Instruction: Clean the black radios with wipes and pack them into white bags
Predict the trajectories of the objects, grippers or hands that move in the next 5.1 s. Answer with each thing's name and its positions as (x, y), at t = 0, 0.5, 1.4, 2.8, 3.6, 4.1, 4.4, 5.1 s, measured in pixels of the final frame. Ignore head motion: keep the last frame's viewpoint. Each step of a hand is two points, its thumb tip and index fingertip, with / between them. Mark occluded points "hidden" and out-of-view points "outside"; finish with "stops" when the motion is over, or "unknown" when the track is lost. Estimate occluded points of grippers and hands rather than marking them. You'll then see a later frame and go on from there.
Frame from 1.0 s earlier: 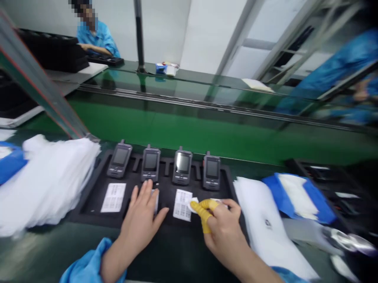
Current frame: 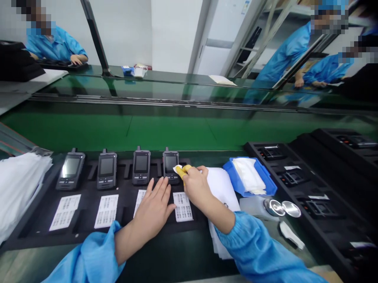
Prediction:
small white wipe: (177, 168) (247, 210) (285, 232) stops
black radio: (171, 167) (171, 167) (171, 167) hidden (118, 199) (114, 208) (114, 205) (120, 209)
white bag with recycling logo: (222, 197) (222, 197) (215, 204) (125, 241) (120, 250) (119, 255) (120, 256) (113, 251)
left hand: (175, 203)/(171, 187) (173, 202)/(171, 186) (146, 235)/(155, 225) (122, 215)/(125, 225) (120, 218)/(119, 226) (122, 219)/(114, 232) (118, 219)/(112, 236) (101, 216)/(119, 197)
right hand: (187, 178)/(179, 179) (264, 232)/(252, 224) (229, 215)/(229, 206) unknown

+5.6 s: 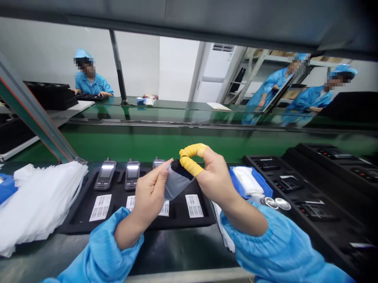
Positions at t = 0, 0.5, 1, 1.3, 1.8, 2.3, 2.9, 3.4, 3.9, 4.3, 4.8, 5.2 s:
black radio: (178, 176) (180, 191) hidden hidden hidden hidden hidden hidden hidden hidden hidden hidden
black radio: (158, 164) (158, 164) (158, 164) (158, 164) (158, 164) (158, 164) (160, 175) (162, 167) (170, 165) (180, 167) (191, 164) (180, 157)
white bag with recycling logo: (175, 183) (180, 192) (193, 180) (192, 184) (188, 195) stops
white bag with recycling logo: hidden hidden hidden hidden (227, 206) (201, 181) (134, 213) (137, 221) (131, 195) (141, 216) (147, 205) (143, 198)
left hand: (166, 171)/(171, 163) (172, 167)/(176, 167) (184, 150)/(186, 149) (180, 179)/(180, 172) (190, 199)/(192, 190) (192, 195)/(190, 182) (133, 191)/(139, 194) (141, 193)/(142, 196) (113, 183)/(110, 179) (145, 211)/(151, 199) (153, 202)/(152, 201) (152, 187)/(151, 194)
right hand: (181, 160)/(182, 159) (179, 175)/(180, 175) (195, 166)/(187, 169) (189, 168)/(189, 173) (217, 181)/(220, 178) (211, 186)/(209, 182) (154, 158)/(157, 156) (165, 151)/(163, 152) (179, 139)/(176, 141) (187, 146)/(185, 147) (198, 141)/(196, 145) (192, 131)/(188, 134)

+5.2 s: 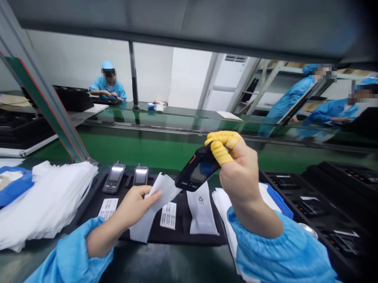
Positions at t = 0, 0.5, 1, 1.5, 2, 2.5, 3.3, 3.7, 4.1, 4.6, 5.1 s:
black radio: (198, 168) (177, 152) (179, 162) (205, 182) (227, 199) (197, 185) (198, 190) (196, 192) (196, 189) (190, 187) (191, 192)
white bag with recycling logo: (152, 206) (158, 207) (156, 212) (178, 208) (190, 225) (178, 231) (169, 227) (171, 220) (167, 213) (164, 215) (173, 210)
left hand: (163, 195)/(161, 202) (166, 189)/(158, 197) (166, 191)/(164, 195) (175, 211)/(183, 205) (198, 234)/(209, 240) (193, 211)/(196, 204) (184, 197)/(191, 182) (184, 194)/(186, 184) (174, 190)/(178, 193) (170, 181)/(174, 184) (175, 182)/(178, 189)
right hand: (213, 142)/(208, 144) (207, 120)/(200, 122) (190, 133)/(187, 136) (223, 147)/(214, 149) (240, 154)/(229, 163) (212, 159)/(207, 159) (204, 174)/(199, 171) (204, 175)/(203, 173) (202, 173)/(200, 171) (202, 168)/(198, 168) (198, 170)/(194, 171)

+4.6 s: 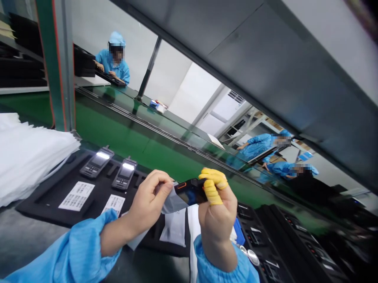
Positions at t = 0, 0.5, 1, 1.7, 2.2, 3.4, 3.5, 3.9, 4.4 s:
white bag with recycling logo: (155, 214) (165, 211) (168, 199) (143, 182) (152, 181) (146, 210) stops
white bag with recycling logo: hidden hidden hidden (209, 242) (209, 242) (148, 210) (142, 204) (78, 202) (67, 217)
left hand: (170, 182)/(172, 187) (176, 185)/(175, 192) (175, 175)/(172, 180) (154, 155)/(152, 156) (154, 195)/(155, 170) (146, 184)/(151, 190) (132, 181)/(141, 193) (87, 188)/(88, 184) (89, 200)/(89, 197)
right hand: (207, 180)/(203, 178) (202, 181)/(196, 180) (195, 182)/(195, 172) (230, 203)/(228, 196) (228, 229)/(225, 223) (151, 212)/(148, 209) (142, 216)/(140, 213) (134, 183)/(129, 177) unknown

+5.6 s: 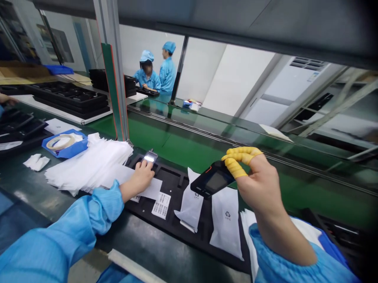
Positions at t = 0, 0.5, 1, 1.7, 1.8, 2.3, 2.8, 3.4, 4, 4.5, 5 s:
black radio: (213, 179) (221, 167) (222, 149) (208, 163) (205, 163) (217, 175) (209, 171) (194, 178) hidden hidden hidden
white bag with recycling logo: (139, 183) (166, 185) (176, 193) (179, 201) (182, 206) (188, 191) (188, 185) (188, 186) (171, 180) (167, 185) (165, 180)
left hand: (151, 177)/(154, 179) (170, 175)/(167, 177) (183, 184)/(175, 185) (184, 185)/(183, 182) (186, 186)/(187, 180) (181, 195)/(191, 197) (184, 189)/(187, 176) (183, 171)/(184, 172) (173, 159)/(170, 155) (176, 172)/(174, 179) (191, 212)/(192, 204)
right hand: (228, 160)/(226, 161) (244, 144)/(239, 145) (266, 117)/(252, 119) (227, 134)/(220, 138) (220, 136)/(214, 140) (242, 159)/(229, 152) (230, 154)/(222, 152) (200, 159)/(198, 159) (183, 166)/(180, 174) (183, 164)/(183, 161) (289, 216)/(282, 207)

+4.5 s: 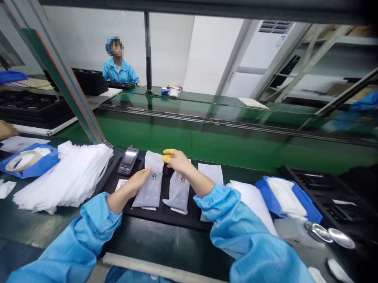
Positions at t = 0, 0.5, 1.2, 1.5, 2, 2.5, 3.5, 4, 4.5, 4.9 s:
white bag with recycling logo: (253, 203) (253, 203) (242, 188) (169, 211) (75, 186) (69, 207) (110, 211) (121, 186) (131, 162) (108, 174)
left hand: (155, 166)/(156, 173) (177, 201)/(178, 192) (185, 194)/(183, 185) (169, 175)/(174, 173) (73, 178)/(78, 174) (72, 194)/(78, 195) (119, 190)/(126, 195) unknown
right hand: (161, 156)/(162, 154) (261, 180)/(256, 174) (242, 192)/(238, 191) (167, 192)/(168, 191) (142, 152)/(145, 151) (123, 145)/(127, 143) (140, 131)/(139, 130) unknown

